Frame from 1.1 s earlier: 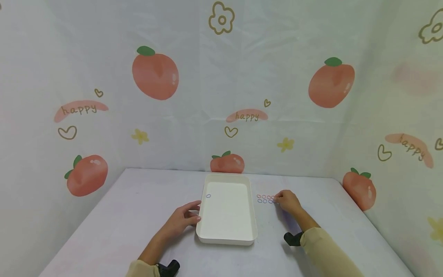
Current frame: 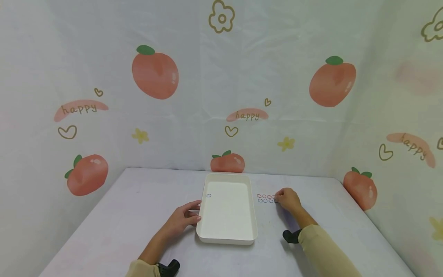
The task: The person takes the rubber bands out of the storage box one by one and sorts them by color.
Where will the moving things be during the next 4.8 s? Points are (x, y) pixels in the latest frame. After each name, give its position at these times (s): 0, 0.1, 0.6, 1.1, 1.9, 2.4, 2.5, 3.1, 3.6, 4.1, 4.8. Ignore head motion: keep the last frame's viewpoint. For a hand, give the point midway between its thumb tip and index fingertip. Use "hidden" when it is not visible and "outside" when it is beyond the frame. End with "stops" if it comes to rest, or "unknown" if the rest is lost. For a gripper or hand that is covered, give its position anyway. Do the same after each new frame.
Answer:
purple rubber band: (208, 195) (208, 195) (208, 195) (208, 195) (208, 195) (208, 195) (208, 195) (208, 195) (210, 202) (212, 206) (215, 207)
right hand: (275, 200) (275, 198) (268, 189) (253, 180) (225, 183) (214, 193) (213, 194) (208, 198) (208, 204) (209, 207) (213, 208)

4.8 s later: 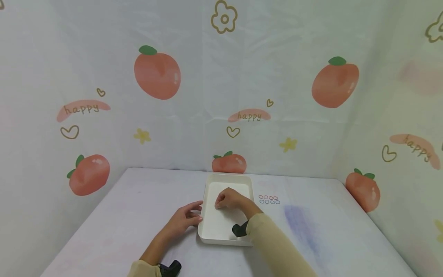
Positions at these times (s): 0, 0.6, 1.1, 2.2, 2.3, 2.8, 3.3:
purple rubber band: (217, 208) (229, 199) (245, 195) (279, 200) (281, 201) stops
right hand: (214, 209) (227, 200) (244, 196) (279, 201) (281, 202) stops

